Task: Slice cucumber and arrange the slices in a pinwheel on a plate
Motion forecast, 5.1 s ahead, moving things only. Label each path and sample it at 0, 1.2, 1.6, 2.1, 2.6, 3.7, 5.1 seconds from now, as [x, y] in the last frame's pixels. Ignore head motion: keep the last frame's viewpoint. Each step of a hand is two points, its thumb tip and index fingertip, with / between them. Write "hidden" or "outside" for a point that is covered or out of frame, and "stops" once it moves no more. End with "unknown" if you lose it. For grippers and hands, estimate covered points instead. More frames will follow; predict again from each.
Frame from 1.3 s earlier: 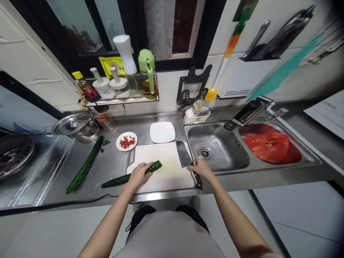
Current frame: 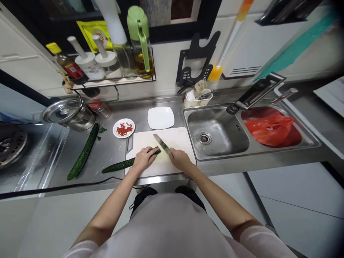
kitchen knife with black handle: [167, 150] [165, 154] [166, 155] [164, 153] [167, 158] [163, 151] [162, 151]
right hand: [171, 153]/[171, 154] [171, 159]/[170, 159] [172, 161]/[171, 160] [169, 158]/[168, 157] [173, 164]/[172, 163] [167, 157]/[166, 157] [167, 156]/[165, 155]

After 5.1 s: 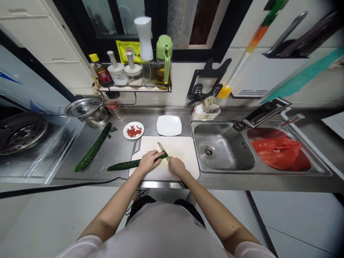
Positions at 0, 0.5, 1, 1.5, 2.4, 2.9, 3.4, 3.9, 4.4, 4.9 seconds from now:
kitchen knife with black handle: [167, 156] [169, 161] [169, 161] [171, 159] [182, 159] [180, 155] [180, 155] [180, 154] [180, 155] [176, 154]
thin cucumber slice: hidden hidden hidden hidden [168, 150] [153, 145] [146, 139] stops
left hand: [160, 159]/[164, 152] [160, 159]/[164, 152] [160, 159]/[162, 148] [158, 152]/[159, 145] [165, 154]/[167, 151] [151, 144]/[151, 144] [144, 139]/[144, 139] [144, 138]/[145, 138] [146, 138]/[145, 138] [159, 152]/[160, 151]
right hand: [171, 162]/[170, 161] [173, 166]/[172, 165] [174, 166]/[172, 165] [176, 164]/[174, 164] [182, 162]/[181, 154] [184, 161]/[184, 154] [183, 160]/[183, 154] [184, 159]/[183, 156] [183, 160]/[183, 157] [179, 158]/[179, 158]

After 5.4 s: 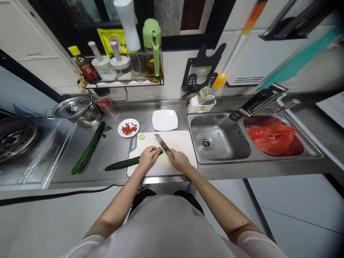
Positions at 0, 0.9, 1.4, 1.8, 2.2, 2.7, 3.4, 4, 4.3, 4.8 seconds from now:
kitchen knife with black handle: [167, 150] [166, 152] [170, 158] [169, 156] [166, 154] [168, 156] [165, 153] stops
right hand: [171, 154]/[171, 153] [170, 157]/[170, 157] [176, 164]/[175, 164] [174, 163]/[173, 162] [172, 159]/[170, 159] [173, 161]/[172, 161] [168, 157]/[167, 157] stops

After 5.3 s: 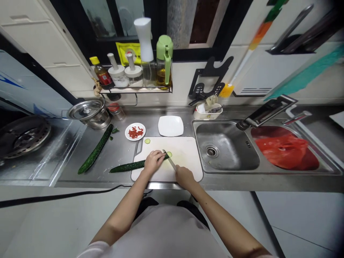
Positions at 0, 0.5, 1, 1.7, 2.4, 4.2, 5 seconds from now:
kitchen knife with black handle: [173, 165] [168, 157] [171, 163] [181, 164] [185, 161] [185, 161] [179, 158]
thin cucumber slice: [169, 154] [169, 154] [169, 154] [169, 154] [171, 154] [150, 141] [151, 141]
left hand: [164, 156]/[166, 155] [164, 156]/[166, 154] [164, 157]/[166, 155] [164, 156]/[165, 154] [169, 153]/[168, 152] [148, 142]/[148, 141] [165, 157]/[166, 155]
right hand: [178, 171]/[177, 171] [172, 162]/[170, 161] [176, 169]/[174, 168] [186, 171]/[185, 171] [189, 168]/[188, 166] [189, 167]/[188, 165] [182, 162]/[182, 162]

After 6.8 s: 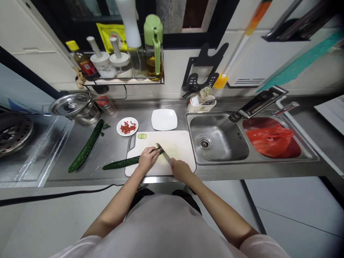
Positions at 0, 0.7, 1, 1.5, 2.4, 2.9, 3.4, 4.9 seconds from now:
kitchen knife with black handle: [168, 158] [165, 155] [163, 152] [166, 157] [165, 156] [164, 155] stops
right hand: [173, 164]/[172, 163] [169, 160]/[168, 159] [166, 156]/[166, 155] [171, 162]/[169, 161] [169, 161]/[168, 160] [167, 159]/[166, 159] stops

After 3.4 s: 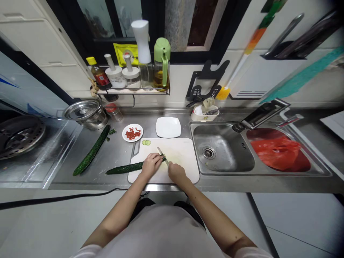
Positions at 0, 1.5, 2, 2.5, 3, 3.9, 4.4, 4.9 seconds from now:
kitchen knife with black handle: [167, 162] [166, 161] [169, 165] [170, 167] [175, 166] [178, 163] [179, 160] [181, 160]
thin cucumber slice: hidden hidden hidden hidden hidden [168, 156] [160, 150] [151, 143]
left hand: [162, 159]/[164, 157] [161, 159]/[163, 157] [161, 158]/[162, 157] [168, 161]/[169, 156] [174, 164]/[172, 164] [167, 160]/[168, 158] [158, 148]/[159, 148] [149, 142]/[149, 141]
right hand: [171, 167]/[170, 167] [170, 165]/[169, 165] [173, 171]/[172, 171] [174, 173]/[173, 171] [179, 170]/[177, 167] [179, 169]/[180, 160] [182, 168]/[184, 161] [185, 168]/[185, 163]

